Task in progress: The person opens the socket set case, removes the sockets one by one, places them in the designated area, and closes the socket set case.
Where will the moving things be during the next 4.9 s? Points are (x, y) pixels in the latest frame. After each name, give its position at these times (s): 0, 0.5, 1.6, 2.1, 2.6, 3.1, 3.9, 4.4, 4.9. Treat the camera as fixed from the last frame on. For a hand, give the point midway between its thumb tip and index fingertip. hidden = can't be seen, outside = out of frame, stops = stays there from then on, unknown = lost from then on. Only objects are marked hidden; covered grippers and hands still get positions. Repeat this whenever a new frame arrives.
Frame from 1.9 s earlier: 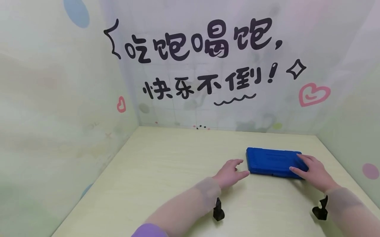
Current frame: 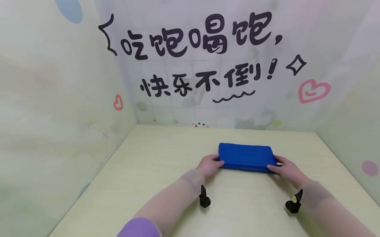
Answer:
blue plastic socket set case: (247, 157) (233, 157) (224, 161) (224, 162) stops
left hand: (216, 157) (203, 158) (194, 163) (193, 161) (208, 163) (207, 164) unknown
right hand: (265, 160) (251, 160) (242, 164) (243, 165) (229, 170) (222, 174) (221, 171) (221, 172) (220, 176)

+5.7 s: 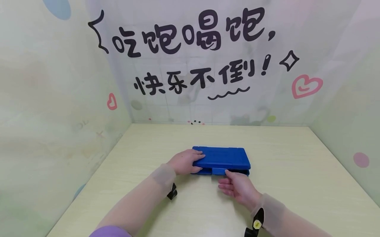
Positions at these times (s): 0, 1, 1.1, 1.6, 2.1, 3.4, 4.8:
blue plastic socket set case: (221, 161) (219, 161) (219, 161) (219, 163) (221, 162) (221, 167) (223, 172)
left hand: (198, 162) (198, 163) (198, 162) (198, 179) (198, 188) (195, 203) (196, 203)
right hand: (219, 173) (237, 165) (237, 165) (238, 156) (238, 145) (235, 140) (236, 146)

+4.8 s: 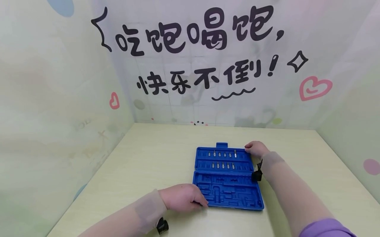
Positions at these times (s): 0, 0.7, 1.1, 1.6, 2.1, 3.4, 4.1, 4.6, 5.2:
left hand: (199, 207) (198, 209) (198, 200) (194, 187) (196, 183) unknown
right hand: (240, 149) (244, 180) (246, 189) (245, 189) (242, 184) (229, 149) stops

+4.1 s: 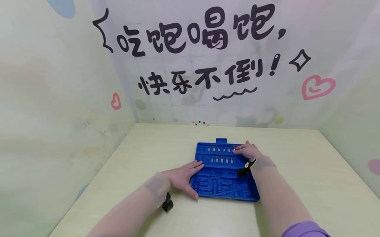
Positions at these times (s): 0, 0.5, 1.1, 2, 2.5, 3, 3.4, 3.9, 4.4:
small metal bit socket: (234, 150) (234, 151) (235, 150) (249, 143) (255, 149) (258, 154) stops
right hand: (229, 150) (229, 150) (230, 150) (243, 144) (250, 150) (252, 155) (252, 155) (252, 155) (250, 148)

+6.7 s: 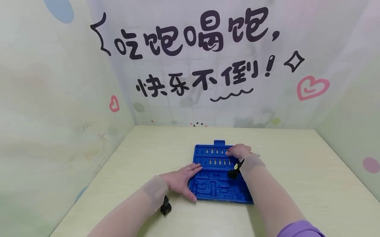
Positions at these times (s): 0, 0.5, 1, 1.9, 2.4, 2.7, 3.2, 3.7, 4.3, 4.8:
small metal bit socket: (227, 152) (227, 151) (228, 151) (229, 147) (235, 143) (244, 142) (255, 151) (256, 157) stops
right hand: (223, 152) (222, 151) (223, 152) (223, 149) (229, 145) (238, 144) (250, 154) (251, 159) stops

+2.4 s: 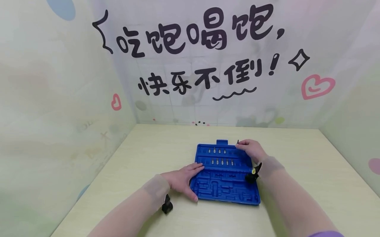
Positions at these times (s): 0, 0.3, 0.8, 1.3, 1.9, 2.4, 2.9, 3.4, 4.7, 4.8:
small metal bit socket: (238, 143) (247, 142) (258, 151) (259, 157) (259, 158) (259, 158) (259, 158) hidden (261, 159) (261, 159)
right hand: (231, 145) (241, 144) (253, 153) (254, 159) (254, 159) (254, 158) (254, 155) (238, 145) (221, 152) (220, 152)

